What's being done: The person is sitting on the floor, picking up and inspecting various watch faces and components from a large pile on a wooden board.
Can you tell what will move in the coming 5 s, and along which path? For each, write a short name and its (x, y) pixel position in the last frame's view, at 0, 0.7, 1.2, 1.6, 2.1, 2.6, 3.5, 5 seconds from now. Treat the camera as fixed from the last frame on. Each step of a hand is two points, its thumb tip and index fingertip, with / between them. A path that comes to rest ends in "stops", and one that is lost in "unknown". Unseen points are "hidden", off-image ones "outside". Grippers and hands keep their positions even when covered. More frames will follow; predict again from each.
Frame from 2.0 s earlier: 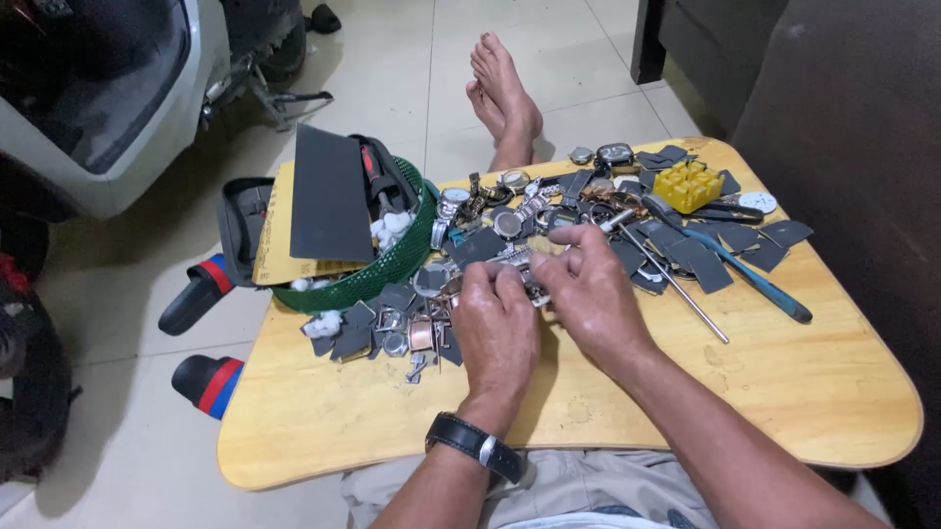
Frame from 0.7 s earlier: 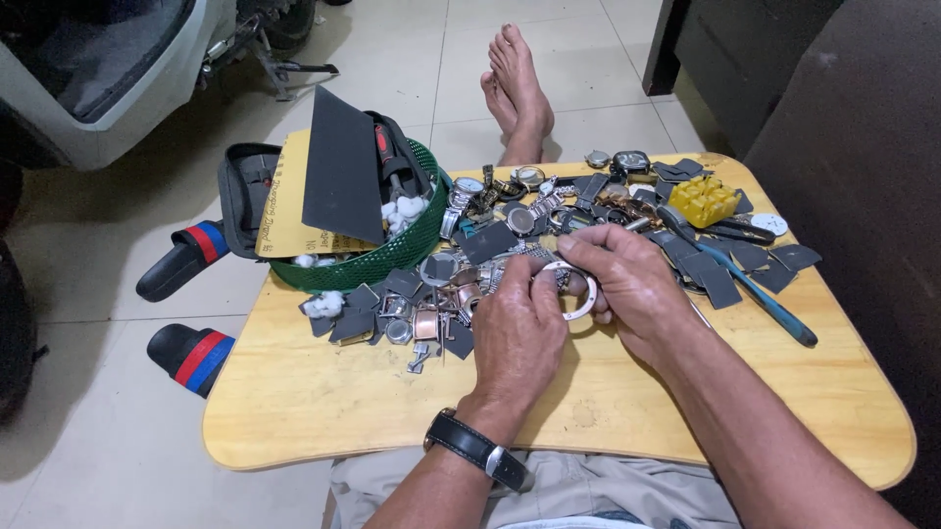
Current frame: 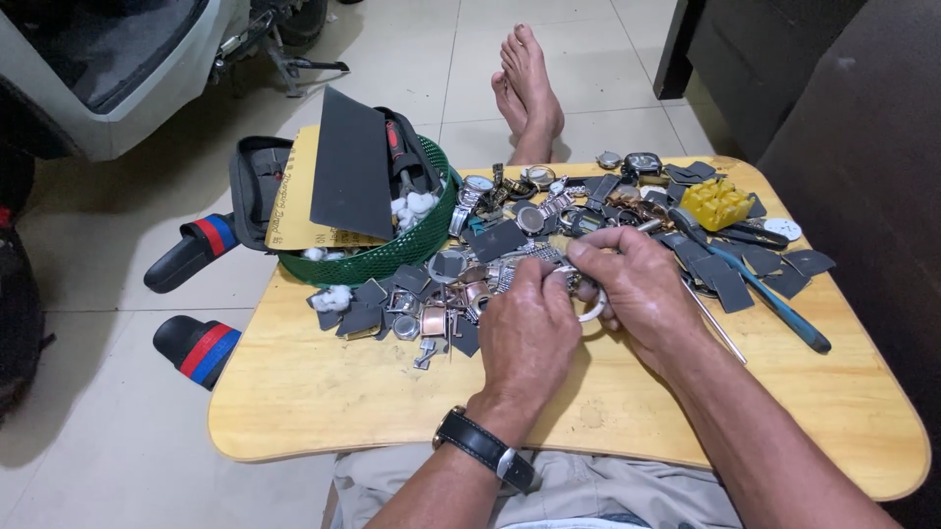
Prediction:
silver watch bezel ring: (576, 294) (558, 284) (575, 297) (590, 280) (591, 274) (629, 277) (639, 302) (576, 292)
left hand: (551, 280)/(560, 282) (539, 273)/(540, 274) (556, 284)/(566, 287) (573, 273)/(567, 274) (574, 262)/(574, 263) (612, 254)/(608, 255) (620, 265)/(611, 269) (555, 275)/(556, 291)
right hand: (575, 246)/(582, 244) (566, 254)/(580, 240) (574, 254)/(585, 242) (603, 233)/(613, 229) (597, 245)/(611, 232) (642, 230)/(642, 223) (657, 273)/(639, 236) (590, 249)/(598, 239)

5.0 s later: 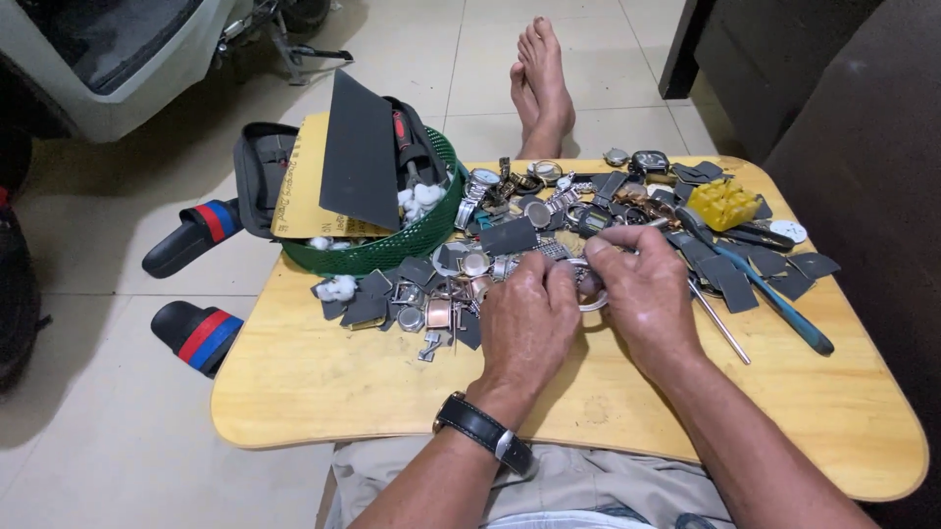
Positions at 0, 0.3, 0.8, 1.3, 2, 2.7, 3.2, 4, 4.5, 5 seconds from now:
left hand: (560, 267)/(560, 283) (560, 274)/(564, 274) (541, 267)/(549, 270) (567, 277)/(572, 279) (552, 262)/(550, 250) (541, 260)/(539, 249) (557, 258)/(553, 245) (559, 268)/(563, 265) stops
right hand: (596, 242)/(604, 232) (587, 247)/(605, 237) (575, 261)/(591, 247) (582, 244)/(598, 241) (570, 248)/(569, 250) (564, 259)/(580, 246) (570, 251)/(584, 248) (580, 244)/(580, 248) (594, 241)/(602, 232) (581, 258)/(595, 241)

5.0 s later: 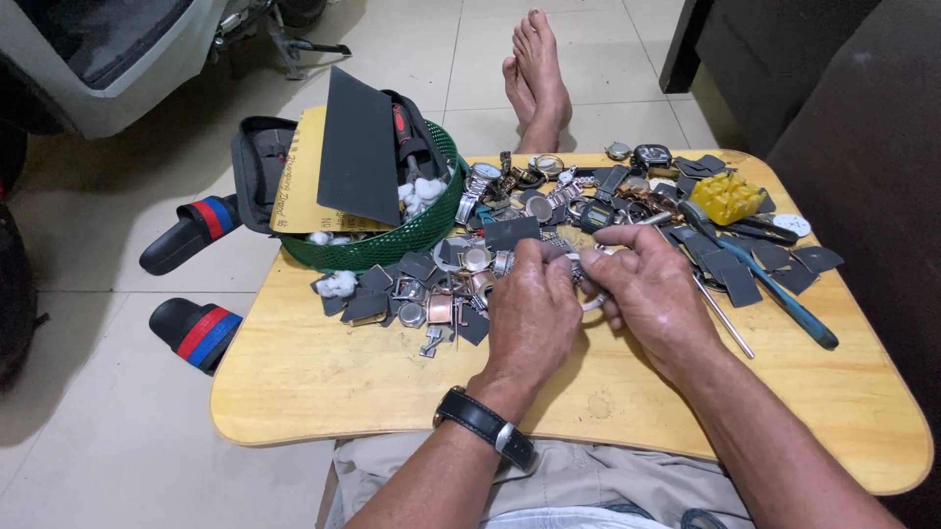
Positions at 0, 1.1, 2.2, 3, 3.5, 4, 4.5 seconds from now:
right hand: (586, 252)/(599, 236) (585, 251)/(600, 235) (595, 239)/(612, 229) (597, 235)/(612, 224) (585, 250)/(600, 235) (593, 240)/(606, 228) (584, 257)/(602, 239)

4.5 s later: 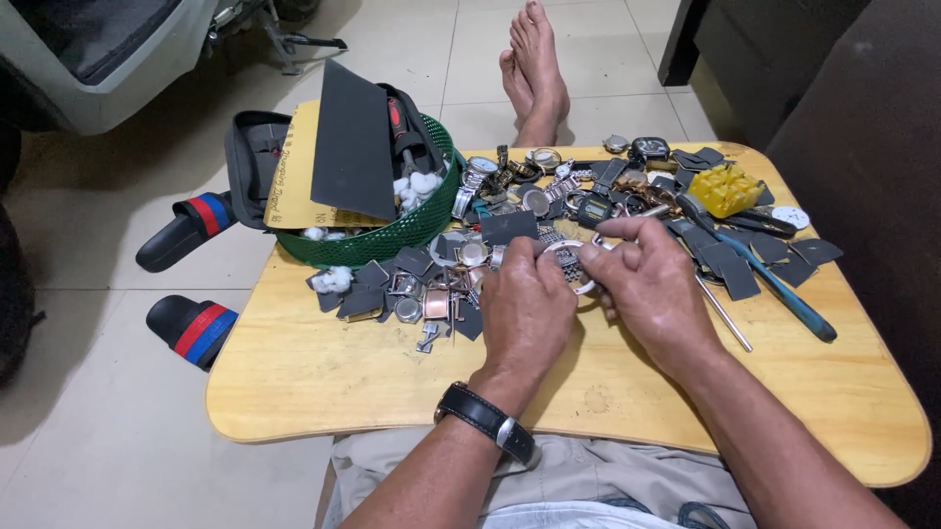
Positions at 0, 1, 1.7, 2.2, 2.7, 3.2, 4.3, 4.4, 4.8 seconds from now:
silver watch bezel ring: (569, 267) (578, 271) (589, 285) (591, 284) (573, 266) (577, 269) (580, 265) (570, 262) (568, 265)
left hand: (548, 264)/(554, 258) (556, 262)/(565, 255) (570, 272)/(579, 269) (568, 271)/(579, 269) (552, 259)/(559, 256) (552, 260)/(557, 257) (556, 263)/(563, 246) (547, 262)/(553, 244) (546, 261)/(551, 250)
right hand: (583, 252)/(602, 234) (584, 250)/(605, 234) (589, 249)/(608, 234) (590, 243)/(607, 230) (592, 253)/(608, 237) (598, 242)/(613, 229) (605, 231)/(618, 223) (593, 244)/(615, 224) (586, 255)/(610, 235)

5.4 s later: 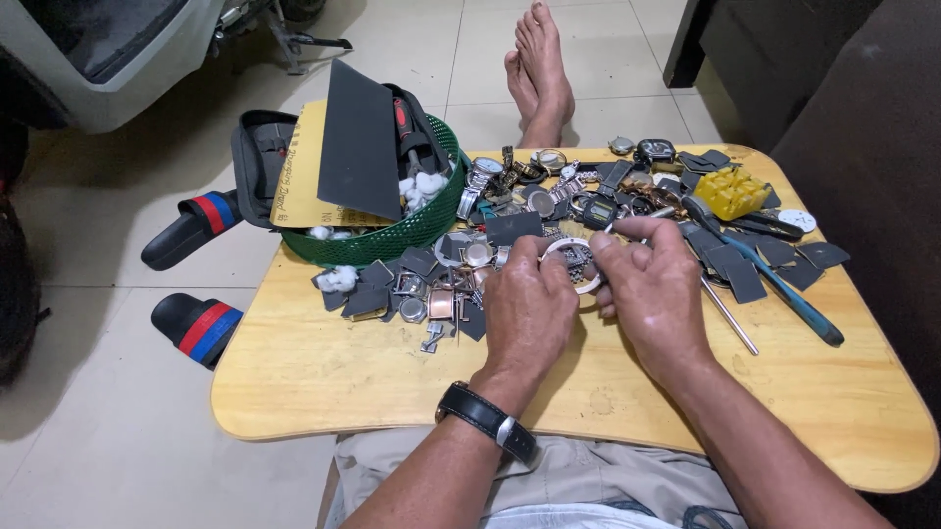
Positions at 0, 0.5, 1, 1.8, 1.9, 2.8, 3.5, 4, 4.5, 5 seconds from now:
silver watch bezel ring: (573, 264) (564, 254) (564, 248) (567, 258) (573, 259) (590, 276) (577, 270) (577, 271) (579, 273) (575, 265)
left hand: (550, 264)/(558, 250) (544, 261)/(542, 240) (543, 255)/(552, 250) (541, 258)/(553, 242) (545, 257)/(559, 243) (562, 265)/(573, 255) (552, 265)/(563, 253) (546, 262)/(558, 250) (555, 263)/(565, 251) (548, 261)/(556, 250)
right hand: (601, 239)/(620, 228) (582, 254)/(607, 232) (571, 261)/(597, 233) (578, 262)/(599, 238) (593, 241)/(607, 233) (605, 229)/(615, 222) (593, 262)/(610, 245) (590, 259)/(607, 243) (586, 257)/(606, 242) (592, 249)/(609, 234)

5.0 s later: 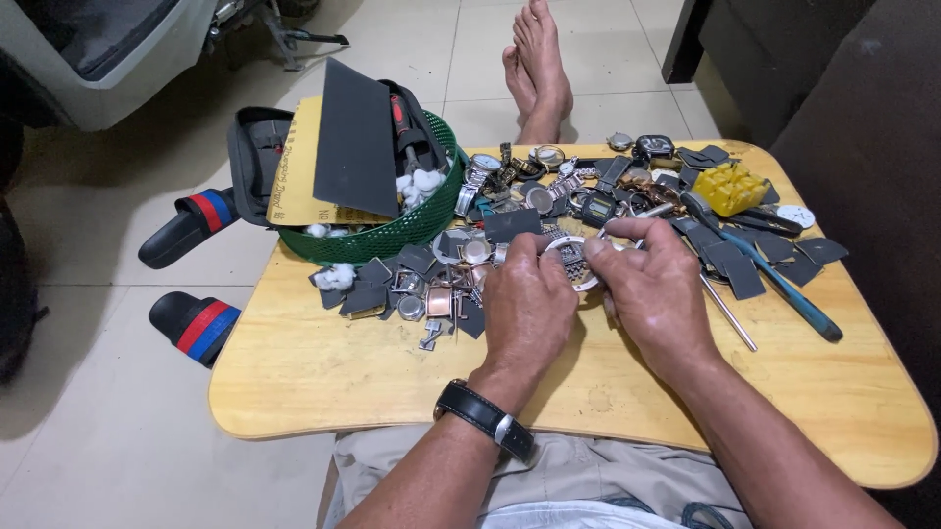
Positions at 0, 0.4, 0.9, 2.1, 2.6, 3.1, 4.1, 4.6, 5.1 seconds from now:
silver watch bezel ring: (575, 263) (584, 269) (584, 265) (595, 268) (570, 258) (563, 252) (551, 247) (524, 236) (574, 261)
left hand: (549, 259)/(556, 248) (559, 263)/(565, 259) (560, 267)/(565, 254) (571, 275)/(570, 274) (552, 273)/(547, 242) (539, 268)/(541, 227) (525, 254)/(530, 222) (511, 245)/(496, 220) (554, 266)/(554, 235)
right hand: (592, 247)/(609, 232) (604, 238)/(621, 230) (606, 228)/(623, 223) (618, 230)/(632, 220) (598, 249)/(621, 232) (583, 252)/(607, 230) (555, 244)/(580, 227) (586, 263)/(592, 247) (621, 231)/(634, 224)

